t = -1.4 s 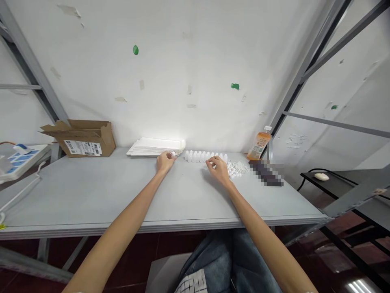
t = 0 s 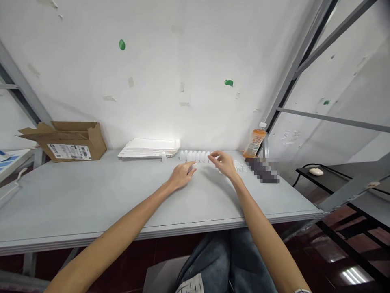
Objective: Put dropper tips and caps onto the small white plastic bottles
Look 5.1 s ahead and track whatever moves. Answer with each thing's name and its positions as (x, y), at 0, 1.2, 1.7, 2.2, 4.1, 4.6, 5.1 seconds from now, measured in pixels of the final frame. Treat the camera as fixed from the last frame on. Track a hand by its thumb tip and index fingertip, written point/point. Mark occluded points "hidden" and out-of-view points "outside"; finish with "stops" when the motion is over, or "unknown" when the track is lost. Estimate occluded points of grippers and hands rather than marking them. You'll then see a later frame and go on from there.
translucent dropper tip: hidden hidden hidden hidden (227, 148) (206, 164) (198, 167)
left hand: (194, 168)/(196, 164) (200, 173)/(203, 169) (200, 173)/(204, 170) (201, 173)/(204, 170) (200, 176)/(198, 168) (195, 171)/(194, 167) (199, 171)/(196, 166)
right hand: (209, 157)/(209, 160) (206, 161)/(208, 167) (202, 168)/(204, 169) (203, 170)/(202, 168) (227, 146)/(225, 148) (207, 165)/(205, 166) (200, 168)/(198, 169)

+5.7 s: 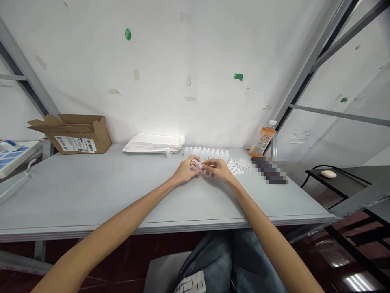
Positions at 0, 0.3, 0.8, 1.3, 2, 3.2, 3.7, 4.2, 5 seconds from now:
left hand: (204, 171)/(200, 163) (203, 173)/(201, 163) (199, 171)/(202, 164) (205, 170)/(205, 167) (204, 163)/(200, 161) (200, 170)/(199, 168) (201, 168)/(204, 171) (201, 165)/(204, 163) (206, 166)/(200, 175)
right hand: (202, 166)/(202, 167) (202, 168)/(200, 168) (202, 168)/(199, 167) (205, 168)/(203, 170) (206, 164)/(205, 167) (204, 168)/(202, 166) (206, 164)/(205, 163) (210, 163)/(206, 159) (207, 165)/(205, 165)

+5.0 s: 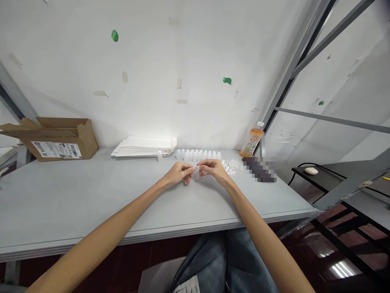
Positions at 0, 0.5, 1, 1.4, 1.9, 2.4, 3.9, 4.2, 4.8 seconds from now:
left hand: (198, 168)/(192, 177) (199, 167)/(191, 176) (198, 170)/(193, 178) (196, 170)/(194, 175) (194, 170)/(196, 170) (199, 163)/(200, 161) (197, 166)/(201, 160) (198, 166)/(199, 164) (196, 168)/(201, 167)
right hand: (199, 167)/(198, 167) (200, 168)/(196, 167) (199, 168)/(197, 170) (199, 167)/(197, 167) (201, 167)/(198, 164) (201, 165)/(200, 154) (202, 165)/(202, 162) (200, 166)/(199, 165) (199, 167)/(200, 167)

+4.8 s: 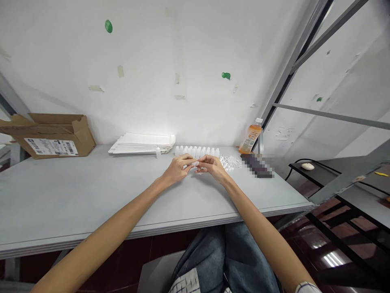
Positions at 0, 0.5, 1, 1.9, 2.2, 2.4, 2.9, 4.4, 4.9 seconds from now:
small white bottle cap: hidden hidden hidden (204, 166) (201, 163) (199, 164) (199, 164) hidden (196, 164)
left hand: (194, 164)/(200, 163) (191, 165)/(199, 166) (195, 164)/(197, 161) (193, 167)/(194, 162) (195, 170)/(196, 164) (196, 171)/(196, 165) (197, 168)/(197, 165) (202, 172)/(198, 172) (200, 169)/(192, 173)
right hand: (198, 164)/(199, 164) (198, 166)/(200, 164) (201, 161)/(198, 161) (206, 164)/(205, 165) (202, 163)/(200, 164) (200, 164)/(198, 164) (200, 165)/(198, 164) (199, 158)/(207, 171) (197, 164)/(197, 165)

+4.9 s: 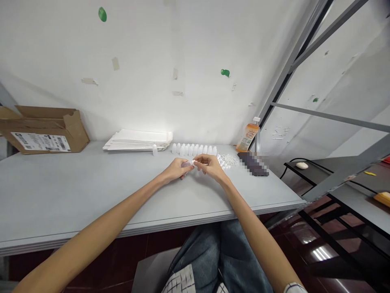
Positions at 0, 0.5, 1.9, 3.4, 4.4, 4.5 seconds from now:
left hand: (197, 167)/(189, 171) (194, 170)/(189, 171) (192, 170)/(191, 173) (194, 166)/(188, 169) (191, 152)/(187, 163) (192, 153)/(187, 164)
right hand: (194, 162)/(194, 163) (194, 159)/(199, 170) (194, 159)/(199, 169) (197, 153)/(198, 169) (198, 156)/(199, 158) (200, 155)/(200, 157)

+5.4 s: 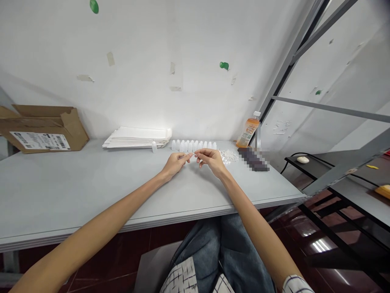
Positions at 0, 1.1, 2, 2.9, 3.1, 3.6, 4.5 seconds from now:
small white plastic bottle: (189, 157) (186, 159) (191, 157) (192, 158) (193, 159) (192, 160) (137, 127)
small white bottle cap: hidden hidden (196, 155) (196, 155) (197, 156) (195, 158) (138, 121)
left hand: (193, 154)/(188, 163) (192, 156)/(186, 165) (193, 157)/(195, 160) (195, 161)/(195, 160) (197, 162)/(197, 161) (195, 164)/(195, 167) (145, 129)/(141, 126)
right hand: (196, 154)/(195, 154) (193, 158)/(192, 160) (199, 152)/(197, 152) (198, 154)/(197, 153) (198, 152)/(198, 153) (196, 154)/(198, 155) (205, 149)/(203, 152)

